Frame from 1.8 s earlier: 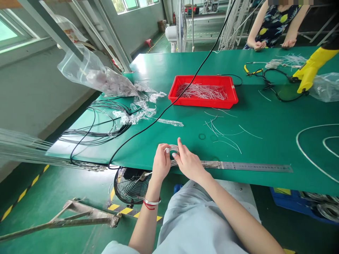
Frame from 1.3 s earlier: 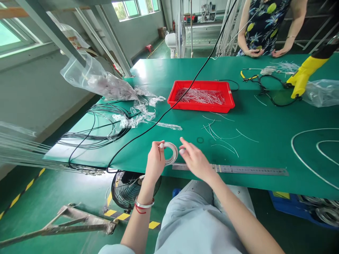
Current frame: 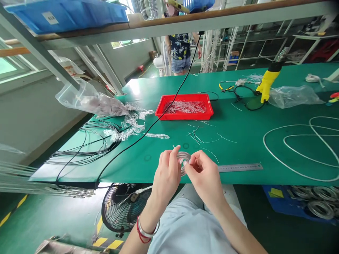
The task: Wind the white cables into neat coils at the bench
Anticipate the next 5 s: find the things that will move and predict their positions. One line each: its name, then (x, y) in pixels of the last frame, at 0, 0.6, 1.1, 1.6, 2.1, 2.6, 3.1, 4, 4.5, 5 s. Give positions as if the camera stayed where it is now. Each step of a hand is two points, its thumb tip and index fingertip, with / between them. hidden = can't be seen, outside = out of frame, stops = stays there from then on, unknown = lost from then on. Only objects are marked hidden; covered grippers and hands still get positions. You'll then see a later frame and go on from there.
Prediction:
coiled white cable: (183, 162) (185, 170) (186, 173) (186, 180) (184, 204) (184, 222) (185, 222) (202, 199) (188, 210) (211, 211)
white twist tie: (180, 157) (184, 151) (184, 159) (188, 164) (194, 185) (197, 198) (197, 206) hidden hidden hidden
left hand: (179, 160)/(180, 148) (179, 164)/(184, 155) (186, 169)/(185, 161) (186, 175)/(185, 174) (191, 197)/(188, 193) (193, 213)/(190, 205) (196, 221)/(191, 205) (193, 195)/(192, 193) (198, 226)/(188, 197) (197, 201)/(197, 206)
right hand: (185, 165)/(192, 168) (190, 166)/(185, 164) (185, 158)/(183, 156) (195, 169)/(193, 158) (210, 193)/(195, 190) (214, 211)/(200, 207) (205, 207)/(208, 207) (198, 196)/(202, 195) (206, 208)/(205, 209) (201, 196)/(207, 201)

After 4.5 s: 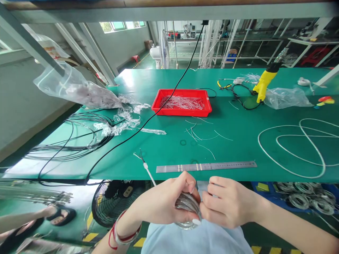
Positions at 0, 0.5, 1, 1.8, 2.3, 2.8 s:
coiled white cable: (188, 210) (210, 209) (192, 203) (211, 209) (195, 212) (192, 210)
left hand: (199, 227)/(189, 196) (197, 200)/(196, 205) (199, 211)/(195, 202) (198, 204)/(198, 207) (205, 223)/(198, 213) (204, 225)/(198, 201)
right hand: (206, 207)/(205, 208) (200, 194)/(206, 199) (205, 201)/(210, 208) (203, 190)/(210, 208) (208, 208)/(215, 220) (211, 212)/(209, 204)

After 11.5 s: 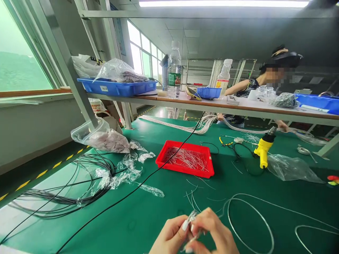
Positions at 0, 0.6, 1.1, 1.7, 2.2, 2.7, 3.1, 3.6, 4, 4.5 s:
long white cable: (233, 208) (170, 194) (179, 215) (186, 225) (152, 197) (177, 212) (184, 222) (183, 224) (165, 205) (170, 207)
left hand: (188, 222)/(192, 226) (153, 195)/(152, 199) (176, 210)/(182, 222) (179, 210)/(184, 224) (145, 194)/(148, 196) (179, 206)/(182, 216) (180, 211)/(184, 226) (180, 209)/(184, 225) (156, 201)/(159, 207) (174, 204)/(176, 213)
right hand: (191, 239)/(193, 225) (206, 199)/(208, 200) (189, 213)/(188, 217) (190, 202)/(193, 205) (196, 199)/(198, 199) (183, 227)/(184, 222) (186, 208)/(186, 211) (184, 209)/(182, 212) (193, 197)/(194, 191) (180, 224)/(185, 229)

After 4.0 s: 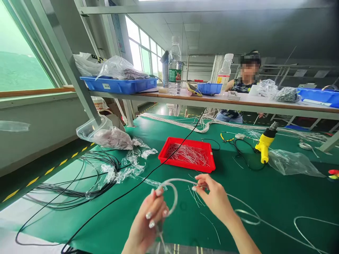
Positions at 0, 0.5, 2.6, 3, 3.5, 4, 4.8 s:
long white cable: (167, 196) (172, 197) (131, 185) (189, 204) (173, 193) (188, 201) (194, 216)
left hand: (159, 192)/(162, 197) (176, 194)/(178, 203) (120, 185)/(122, 187) (181, 196)/(187, 208) (171, 187)/(175, 195) (194, 200)/(195, 207) (196, 209)/(200, 220)
right hand: (194, 189)/(195, 183) (182, 212)/(187, 217) (262, 250)/outside (215, 210)/(213, 194) (217, 210)/(209, 200) (199, 212)/(191, 208) (193, 208)/(192, 195)

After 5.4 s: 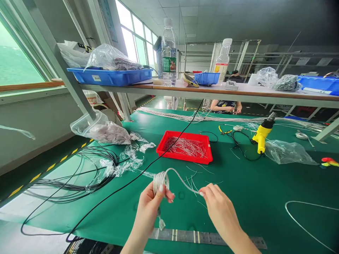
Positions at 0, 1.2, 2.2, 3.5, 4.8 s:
long white cable: (162, 183) (190, 200) (164, 181) (187, 190) (182, 193)
left hand: (167, 184)/(168, 193) (185, 184)/(191, 196) (174, 182)/(174, 185) (189, 185)/(191, 192) (190, 191)/(189, 200)
right hand: (204, 193)/(200, 196) (195, 179)/(195, 184) (202, 194)/(199, 196) (199, 170)/(194, 174) (193, 199)/(187, 199)

